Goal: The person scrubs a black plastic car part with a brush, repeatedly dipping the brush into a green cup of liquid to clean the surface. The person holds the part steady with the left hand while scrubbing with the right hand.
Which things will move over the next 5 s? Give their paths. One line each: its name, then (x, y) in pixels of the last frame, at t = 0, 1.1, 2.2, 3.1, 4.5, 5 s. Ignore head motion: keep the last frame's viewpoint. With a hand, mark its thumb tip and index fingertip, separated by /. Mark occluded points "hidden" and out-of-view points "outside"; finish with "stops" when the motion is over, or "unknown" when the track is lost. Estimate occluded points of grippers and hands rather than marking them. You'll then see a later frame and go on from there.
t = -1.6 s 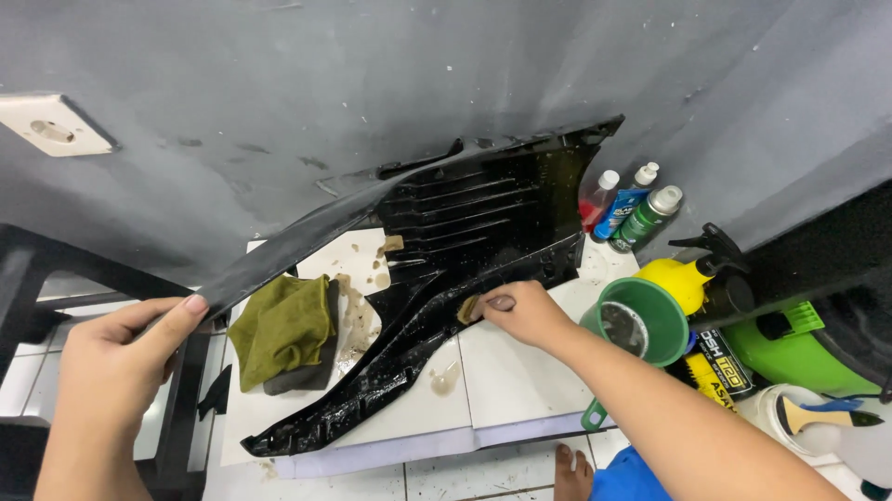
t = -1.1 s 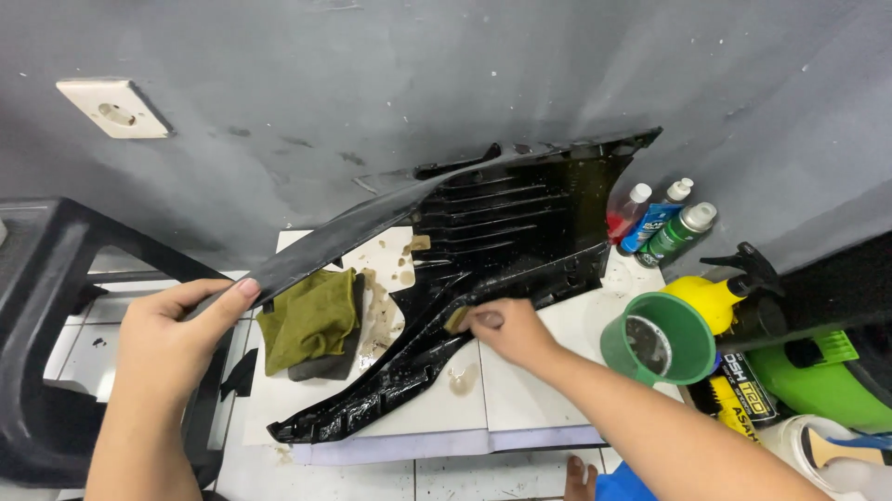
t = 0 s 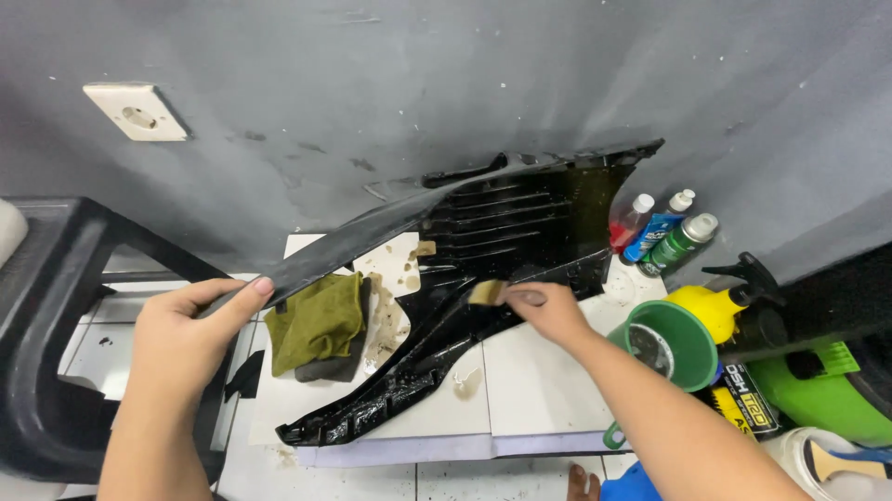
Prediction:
small wooden-handled brush: (505, 295) (482, 300) (408, 387) (324, 440) (304, 448) (324, 447)
black plastic vehicle panel: (474, 250) (447, 254) (405, 288) (381, 305) (365, 319) (365, 319)
left hand: (266, 284)/(265, 296) (281, 279)/(273, 288) (268, 297)/(256, 288) (249, 312)/(233, 295) (249, 318)/(243, 290) (249, 321)/(240, 293)
right hand: (509, 297)/(504, 294) (478, 315)/(473, 307) (423, 401)/(406, 397) (331, 458)/(310, 452) (313, 465)/(299, 463) (331, 472)/(321, 465)

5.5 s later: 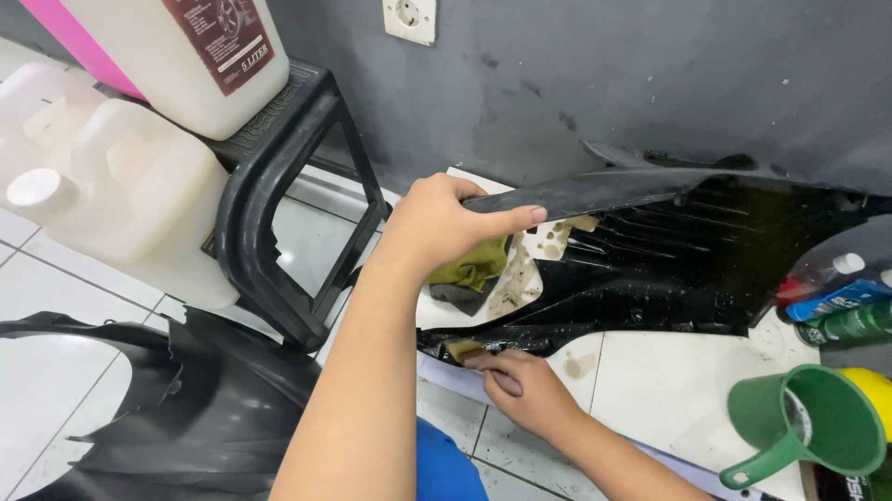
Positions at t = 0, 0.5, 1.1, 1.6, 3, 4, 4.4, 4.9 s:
small wooden-handled brush: (481, 362) (474, 365) (505, 370) (528, 362) (605, 327) (588, 338) (601, 328) (612, 319)
black plastic vehicle panel: (624, 255) (627, 255) (646, 253) (656, 248) (684, 245) stops
left hand: (543, 214)/(481, 190) (541, 214)/(477, 191) (528, 222)/(486, 219) (537, 224)/(493, 227) (545, 221)/(510, 217) stops
right hand: (488, 374)/(466, 366) (481, 385)/(465, 376) (511, 388)/(502, 379) (532, 375)/(523, 369) (602, 341)/(597, 334) (589, 352)/(580, 342) (599, 343)/(592, 337) (607, 339)/(601, 330)

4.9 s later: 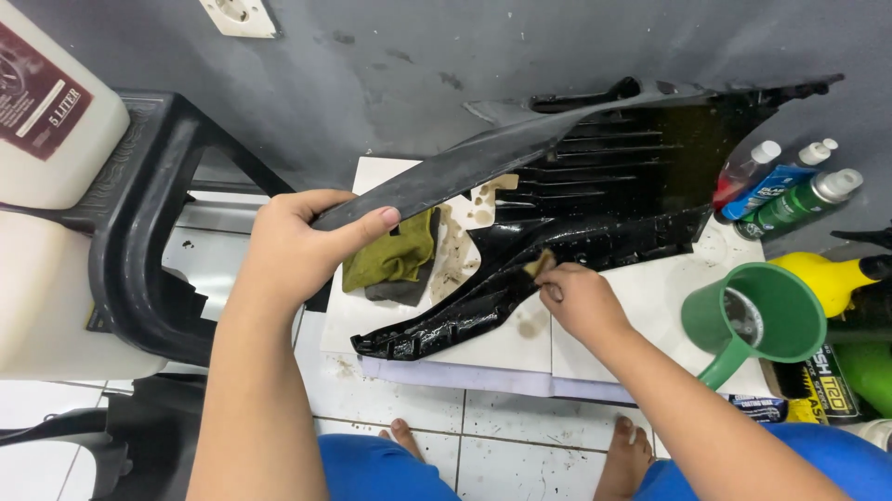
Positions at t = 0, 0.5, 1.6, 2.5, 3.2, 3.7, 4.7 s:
small wooden-handled brush: (545, 271) (439, 343) (477, 309) (540, 265) (482, 316) (559, 262) (551, 260)
black plastic vehicle panel: (546, 195) (544, 196) (547, 196) (554, 196) (544, 197) (549, 201) (594, 184)
left hand: (401, 216)/(375, 214) (404, 208)/(378, 206) (393, 211)/(372, 211) (396, 210)/(370, 209) (393, 199)/(366, 200) (398, 207)/(369, 204) (392, 236)/(394, 214)
right hand: (544, 293)/(539, 284) (449, 355)/(442, 340) (484, 325)/(476, 315) (539, 284)/(532, 277) (491, 328)/(484, 319) (570, 269)/(562, 259) (552, 273)/(538, 273)

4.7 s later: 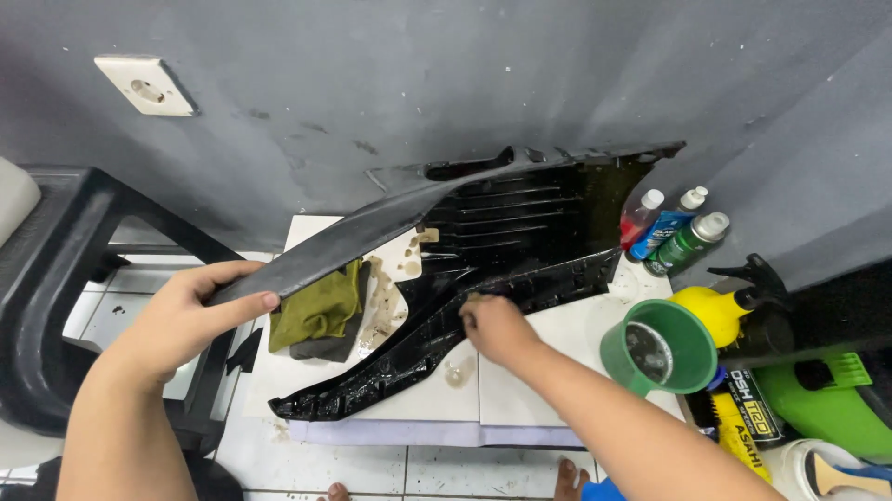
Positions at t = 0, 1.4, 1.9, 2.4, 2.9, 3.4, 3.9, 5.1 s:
small wooden-handled brush: (470, 306) (515, 274) (487, 302) (585, 255) (558, 255) (598, 257) (611, 261) (605, 277)
left hand: (273, 299)/(284, 276) (266, 310)/(257, 307) (271, 307)/(262, 309) (255, 310)/(256, 300) (255, 306)/(250, 299) (261, 296)/(247, 305) (245, 301)/(240, 301) (229, 299)/(224, 287)
right hand: (471, 319)/(459, 319) (508, 266)/(508, 273) (489, 309)/(485, 313) (595, 246)/(583, 247) (556, 252)/(549, 252) (600, 260)/(597, 258) (618, 272)/(599, 273) (609, 278)/(598, 287)

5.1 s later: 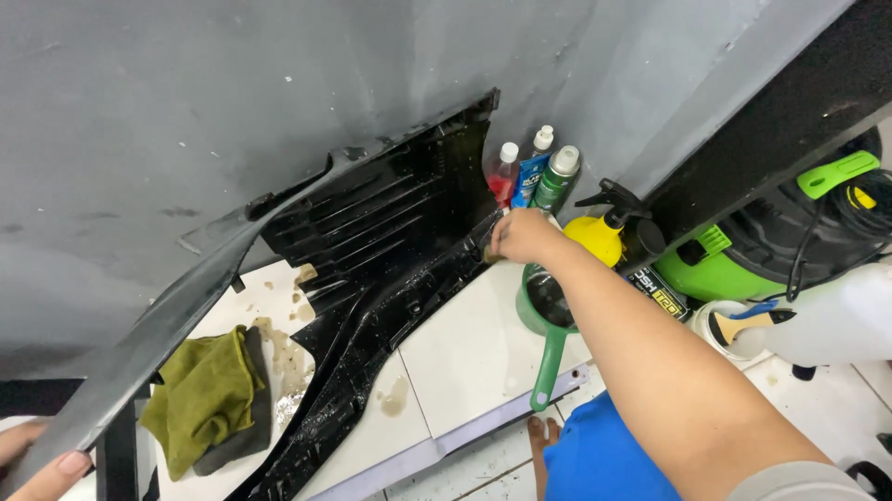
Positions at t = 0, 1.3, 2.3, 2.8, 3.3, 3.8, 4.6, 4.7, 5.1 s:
small wooden-handled brush: (493, 246) (494, 234) (459, 255) (442, 270) (440, 264) (451, 246) (442, 250) (436, 248) (350, 362)
left hand: (88, 449)/(79, 435) (95, 443)/(92, 448) (87, 441)/(91, 451) (95, 433)/(100, 437) (105, 430)/(104, 433) (110, 431)/(114, 430) (110, 434)/(120, 425) (114, 431)/(122, 423) (127, 426)/(130, 424)
right hand: (497, 246)/(490, 258) (493, 229)/(486, 230) (449, 240)/(460, 246) (429, 262)/(440, 266) (433, 275)/(440, 276) (446, 239)/(450, 244) (438, 242)/(440, 243) (442, 246)/(438, 254) (337, 365)/(350, 373)

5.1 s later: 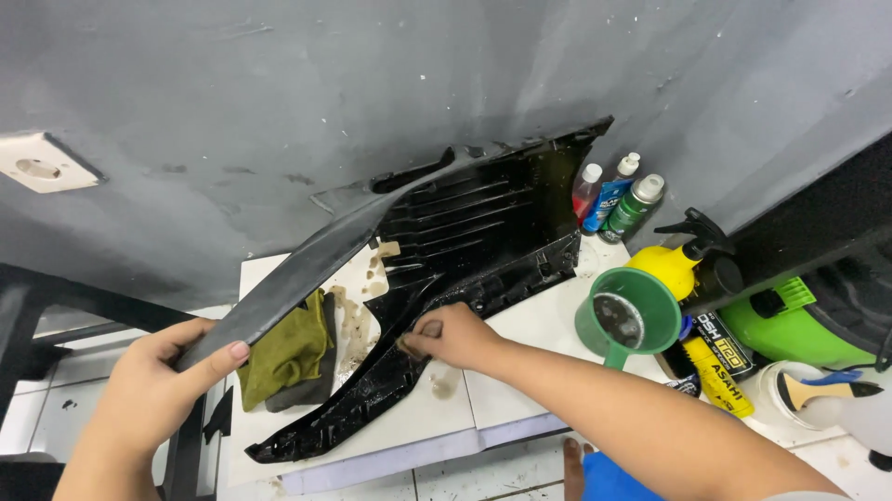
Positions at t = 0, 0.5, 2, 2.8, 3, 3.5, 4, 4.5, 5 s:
small wooden-handled brush: (417, 341) (511, 263) (459, 278) (419, 334) (450, 281) (395, 346) (417, 277) (400, 298) (421, 299)
black plastic vehicle panel: (435, 244) (430, 247) (430, 247) (424, 247) (417, 251) (418, 249) (410, 253) (404, 257) (401, 258)
left hand: (246, 347)/(244, 348) (246, 346)/(244, 347) (255, 352)/(252, 349) (261, 347)/(261, 338) (271, 345)/(256, 342) (271, 347)/(256, 341) (270, 351)/(255, 347) stops
right hand: (405, 341)/(415, 351) (508, 262)/(514, 269) (459, 282)/(457, 281) (421, 352)/(416, 347) (453, 289)/(450, 284) (394, 361)/(391, 358) (419, 291)/(415, 284) (410, 322)/(401, 321) (430, 319)/(424, 319)

